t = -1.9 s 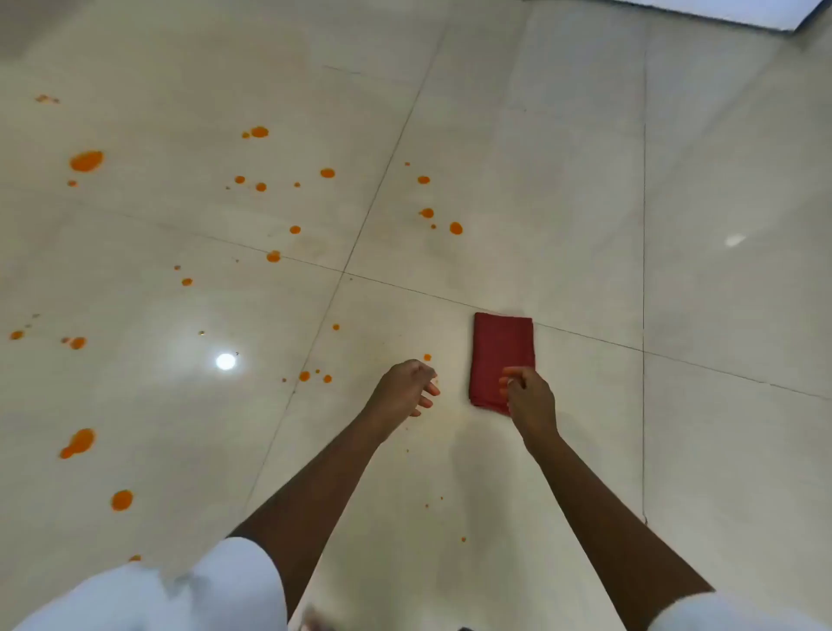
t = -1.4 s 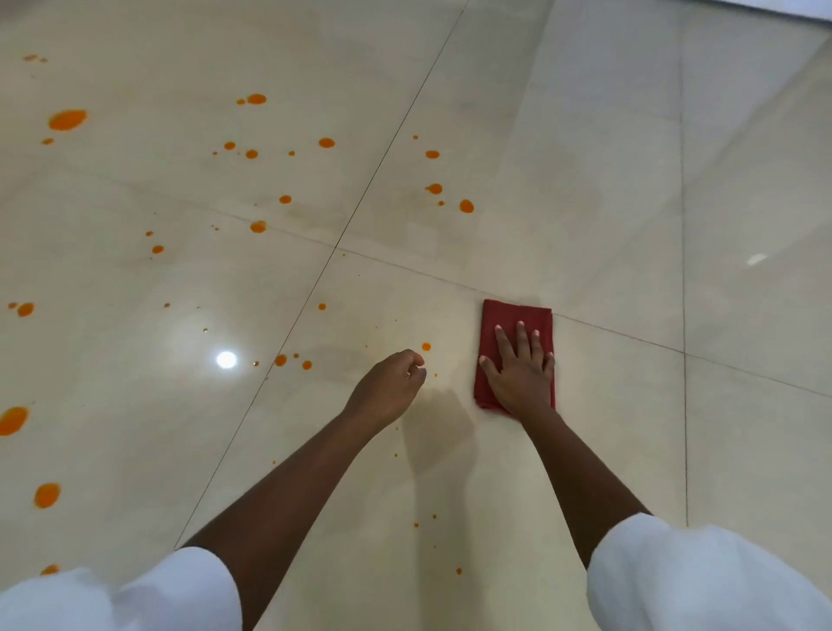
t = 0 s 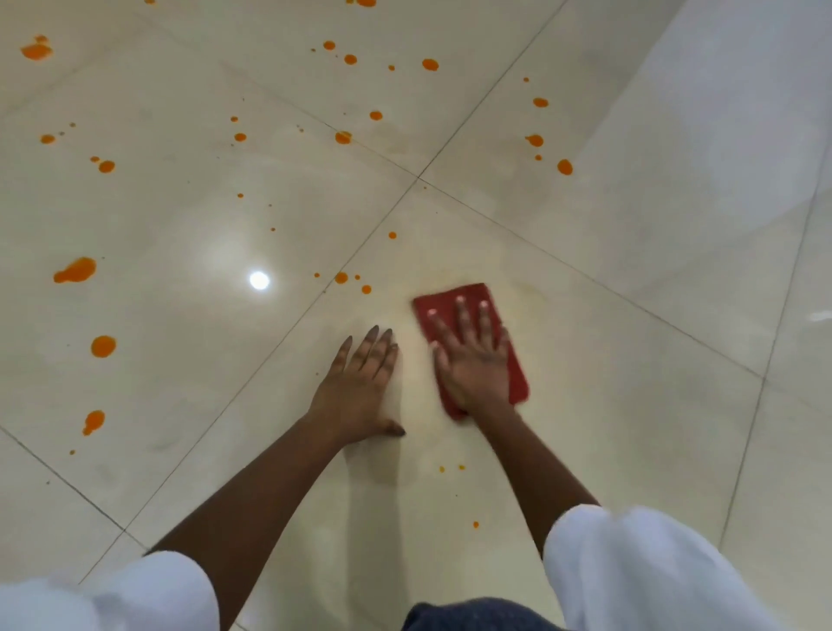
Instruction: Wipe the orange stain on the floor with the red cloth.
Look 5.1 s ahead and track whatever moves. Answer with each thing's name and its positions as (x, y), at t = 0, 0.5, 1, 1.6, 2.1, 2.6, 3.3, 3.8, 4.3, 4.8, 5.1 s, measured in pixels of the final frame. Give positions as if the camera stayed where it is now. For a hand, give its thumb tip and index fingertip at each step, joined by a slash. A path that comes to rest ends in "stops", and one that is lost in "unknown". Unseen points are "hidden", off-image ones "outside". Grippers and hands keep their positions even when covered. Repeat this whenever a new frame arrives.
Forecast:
red cloth: (471, 350) (531, 442) (477, 495) (475, 393) (398, 433) (346, 375) (429, 299) (427, 319) (314, 402) (245, 378) (229, 448)
left hand: (408, 423)/(394, 334) (416, 440)/(412, 356) (406, 442)/(407, 357) (385, 434)/(376, 347) (328, 437)/(277, 350) (325, 430)/(267, 342) (339, 404)/(279, 320) (337, 399)/(276, 319) (286, 461)/(218, 378) (218, 501)/(126, 445) (189, 509)/(107, 460)
right hand: (437, 346)/(438, 311) (493, 422)/(509, 385) (437, 481)/(457, 439) (442, 383)/(450, 347) (361, 443)/(356, 402) (310, 390)/(297, 353) (400, 292)/(407, 259) (398, 315)/(407, 277) (274, 419)/(262, 380) (210, 402)/(188, 372) (183, 479)/(176, 445)

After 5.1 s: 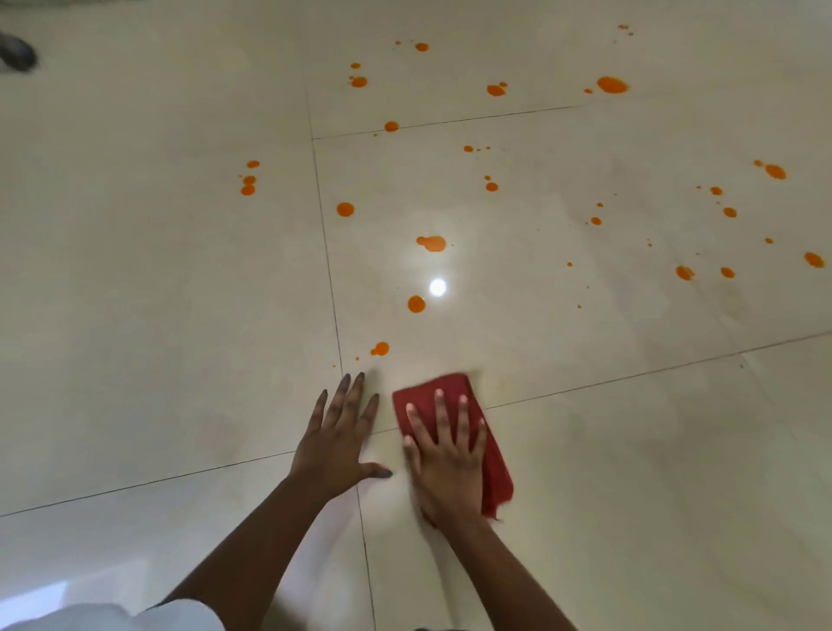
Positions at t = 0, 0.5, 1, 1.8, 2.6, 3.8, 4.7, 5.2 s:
red cloth: (452, 449) (382, 380) (411, 367) (473, 327) (434, 317) (440, 228) (403, 231) (390, 265)
left hand: (395, 465)/(376, 384) (320, 443)/(280, 365) (306, 420)/(276, 340) (354, 400)/(330, 310) (350, 353)/(330, 283) (365, 300)/(358, 234) (330, 281)/(303, 216) (343, 288)/(326, 220)
right hand: (409, 441)/(413, 410) (347, 380)/(341, 347) (383, 359)/(396, 321) (445, 310)/(461, 284) (405, 303)/(420, 274) (421, 215)/(430, 192) (385, 217)/(398, 193) (369, 252)/(382, 234)

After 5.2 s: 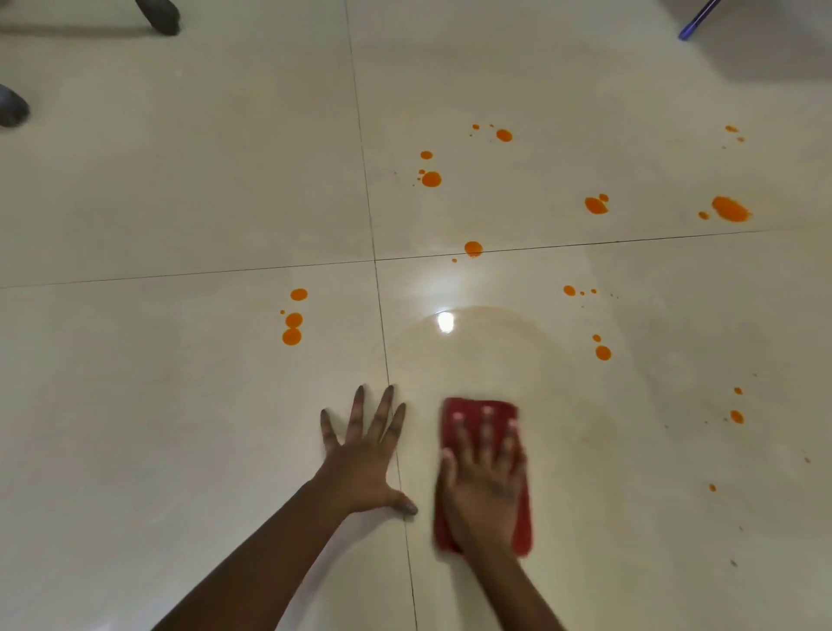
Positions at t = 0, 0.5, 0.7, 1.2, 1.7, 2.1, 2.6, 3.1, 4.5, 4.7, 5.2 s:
red cloth: (482, 476) (544, 466) (620, 498) (544, 496) (429, 467) (367, 435) (307, 331) (362, 286) (570, 469) (558, 431) (658, 518)
left hand: (417, 507)/(397, 397) (472, 517)/(461, 402) (474, 521)/(461, 403) (474, 515)/(461, 402) (373, 500)/(337, 400) (311, 454)/(249, 366) (303, 434)/(243, 346) (303, 434)/(241, 345) (437, 481)/(402, 371) (499, 526)/(477, 405) (530, 527)/(502, 412)
right hand: (454, 454)/(467, 417) (506, 442)/(514, 405) (600, 461)/(621, 438) (517, 464)/(540, 431) (387, 456)/(388, 412) (325, 439)/(325, 405) (269, 329)/(259, 301) (336, 277)/(337, 251) (544, 435)/(565, 409) (527, 407)/(537, 373) (634, 477)/(660, 449)

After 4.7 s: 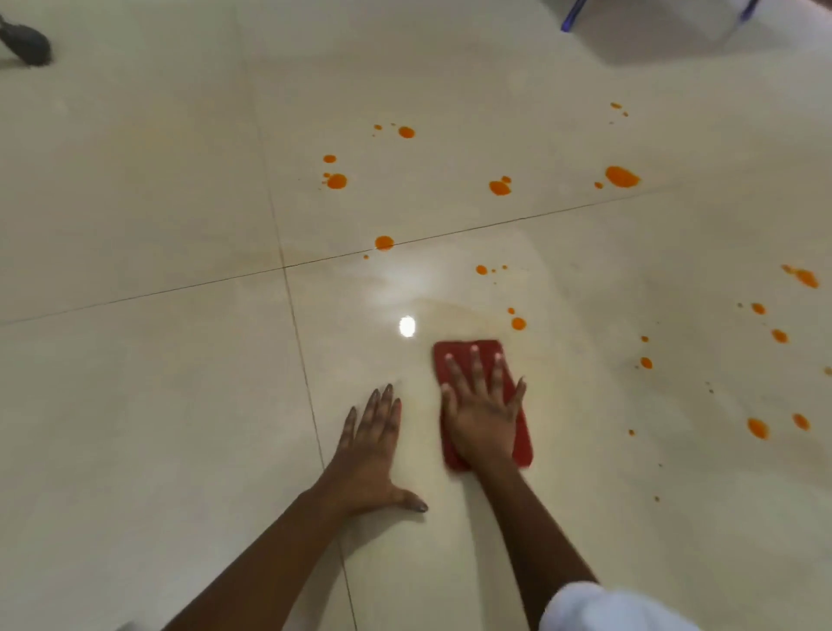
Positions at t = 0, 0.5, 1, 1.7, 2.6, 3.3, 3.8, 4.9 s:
red cloth: (481, 405) (583, 470) (660, 505) (678, 419) (667, 400) (533, 367) (483, 299) (605, 394)
left hand: (430, 508)/(395, 392) (462, 503)/(425, 396) (542, 502)/(541, 395) (570, 463)/(569, 358) (582, 458)/(576, 357) (488, 381)/(448, 296) (483, 384)/(447, 299) (477, 390)/(447, 300)
right hand: (449, 387)/(454, 352) (557, 435)/(577, 404) (639, 464)/(661, 439) (656, 392)/(673, 368) (647, 370)/(668, 349) (507, 347)/(514, 322) (453, 290)/(450, 263) (577, 375)/(579, 350)

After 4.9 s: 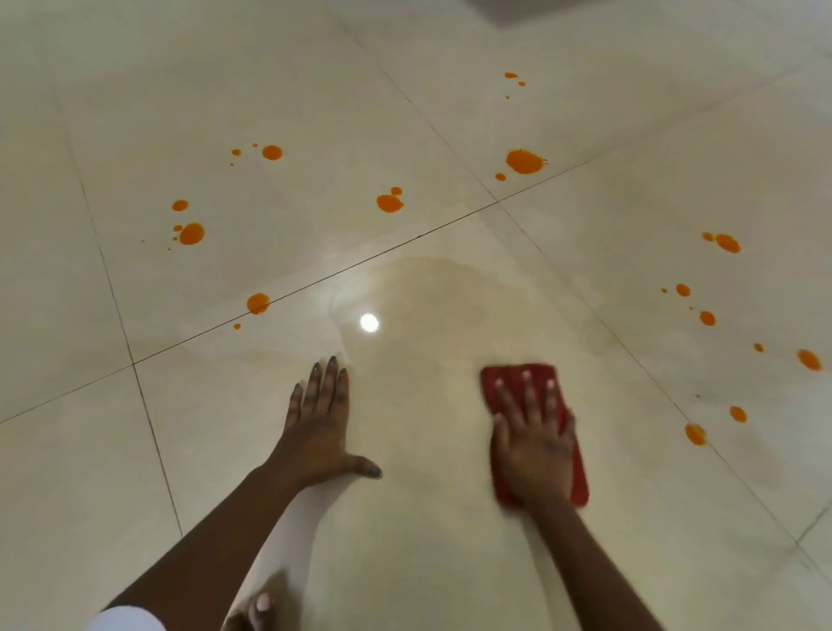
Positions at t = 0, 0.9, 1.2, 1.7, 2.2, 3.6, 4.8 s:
red cloth: (533, 436) (405, 378) (314, 409) (290, 389) (278, 292) (146, 261) (346, 292)
left hand: (388, 469)/(341, 363) (276, 452)/(219, 365) (251, 446)/(189, 364) (217, 413)/(147, 331) (181, 386)/(108, 308) (175, 355)/(95, 285) (261, 385)/(213, 314)
right hand: (501, 420)/(501, 385) (374, 368)/(371, 335) (274, 413)/(280, 382) (258, 396)/(245, 358) (245, 291)/(242, 264) (111, 266)/(95, 244) (315, 288)/(312, 258)

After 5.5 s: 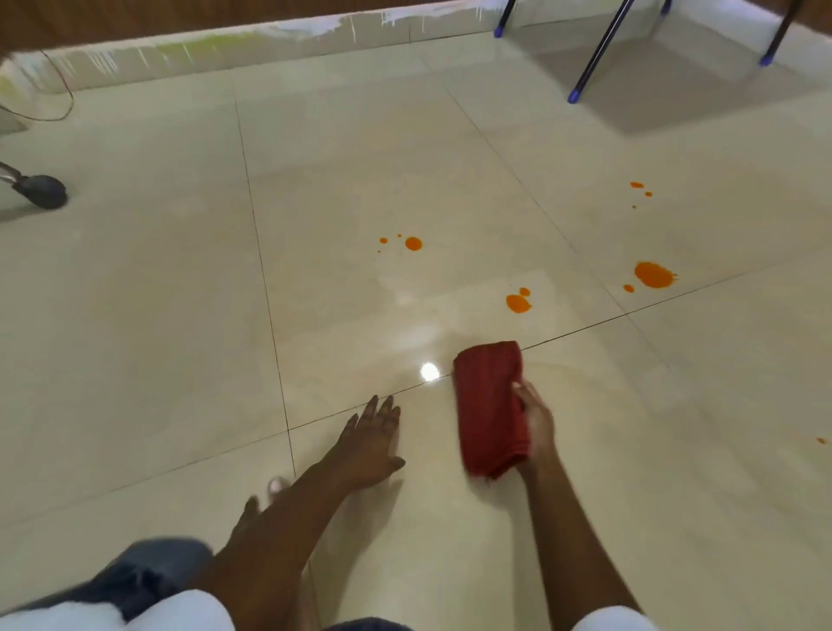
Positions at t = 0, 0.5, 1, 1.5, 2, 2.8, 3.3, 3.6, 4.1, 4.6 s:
red cloth: (491, 409) (514, 388) (522, 346) (484, 328) (454, 297) (383, 252) (430, 250) (422, 237) (463, 273) (444, 304)
left hand: (404, 454)/(397, 399) (448, 393)/(442, 342) (437, 371)/(420, 299) (440, 364)/(417, 295) (412, 347)/(382, 281) (396, 334)/(354, 266) (396, 334)/(353, 269) (395, 333)/(350, 269) stops
right hand: (511, 389)/(502, 372) (493, 370)/(507, 341) (500, 331)/(517, 311) (461, 316)/(472, 300) (435, 290)/(440, 270) (367, 247)/(365, 231) (415, 240)/(425, 225) (403, 223)/(415, 206) (444, 259)/(448, 242) (428, 296)/(421, 279)

